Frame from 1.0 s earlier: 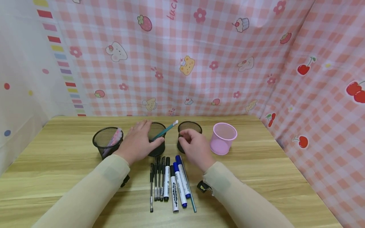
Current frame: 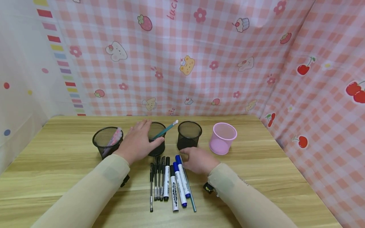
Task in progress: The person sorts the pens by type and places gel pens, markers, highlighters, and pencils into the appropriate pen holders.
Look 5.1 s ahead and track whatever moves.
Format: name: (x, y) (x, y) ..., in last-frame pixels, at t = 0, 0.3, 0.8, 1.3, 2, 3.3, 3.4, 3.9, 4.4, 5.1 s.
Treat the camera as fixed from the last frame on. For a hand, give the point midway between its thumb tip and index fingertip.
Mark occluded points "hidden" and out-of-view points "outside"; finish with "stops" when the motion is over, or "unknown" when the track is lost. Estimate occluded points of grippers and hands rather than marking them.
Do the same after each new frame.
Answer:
teal pencil with white eraser: (188, 184) (188, 184) (188, 184) (191, 184) (193, 184) (193, 184) (193, 184) (194, 184) (195, 180) (190, 163)
right hand: (180, 156) (180, 158) (180, 159) (181, 160) (184, 160) (186, 162) (186, 162) (186, 163) (186, 156) (191, 138)

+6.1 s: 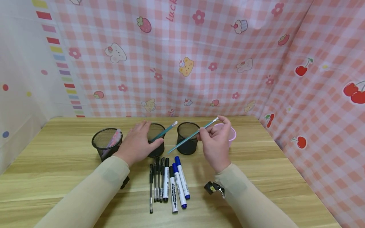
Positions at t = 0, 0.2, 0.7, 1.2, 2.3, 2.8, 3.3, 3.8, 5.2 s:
teal pencil with white eraser: (193, 136) (193, 134) (192, 127) (188, 124) (177, 127) (172, 129) (168, 131) (164, 131) (164, 131)
right hand: (207, 121) (207, 120) (207, 116) (204, 115) (192, 117) (187, 118) (182, 121) (179, 122) (184, 123)

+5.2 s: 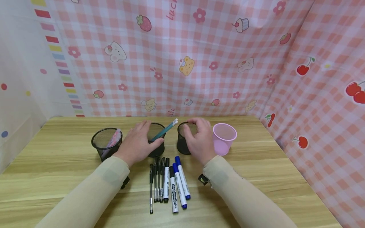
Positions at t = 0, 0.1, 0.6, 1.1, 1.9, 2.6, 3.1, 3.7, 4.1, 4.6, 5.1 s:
black gel pen: (151, 188) (151, 188) (151, 188) (151, 188) (151, 188) (151, 188) (151, 188) (150, 188) (147, 187) (141, 190) (144, 182)
right hand: (184, 123) (184, 123) (184, 125) (184, 127) (184, 130) (185, 131) unknown

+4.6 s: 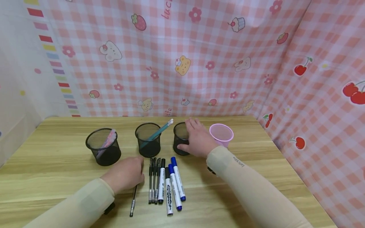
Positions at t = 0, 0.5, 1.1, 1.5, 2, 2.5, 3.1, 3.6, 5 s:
black gel pen: (136, 191) (139, 183) (148, 175) (158, 157) (153, 140) (157, 131) (165, 133) (170, 134) (176, 135)
left hand: (143, 171) (146, 159) (148, 157) (148, 148) (143, 131) (145, 127) (153, 128) (158, 131) (167, 131)

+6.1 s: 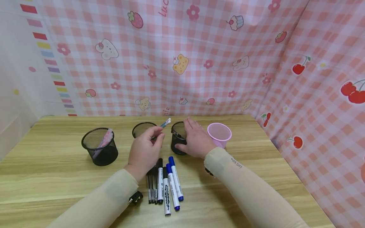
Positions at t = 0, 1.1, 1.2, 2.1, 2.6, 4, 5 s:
black gel pen: (149, 182) (149, 182) (149, 182) (147, 182) (141, 182) (130, 185) (155, 155)
left hand: (164, 131) (150, 161) (150, 161) (149, 163) (148, 162) (150, 156) (154, 137)

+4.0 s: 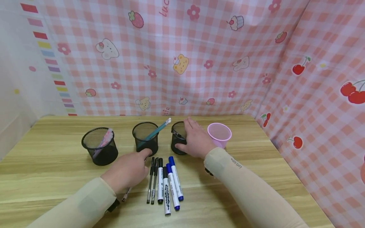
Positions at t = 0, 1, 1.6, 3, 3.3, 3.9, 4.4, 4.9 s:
black gel pen: (131, 185) (156, 155) (155, 140) (159, 130) (160, 130) (168, 131) (172, 132) (175, 134)
left hand: (150, 156) (154, 137) (147, 126) (146, 122) (149, 122) (158, 123) (162, 124) (167, 126)

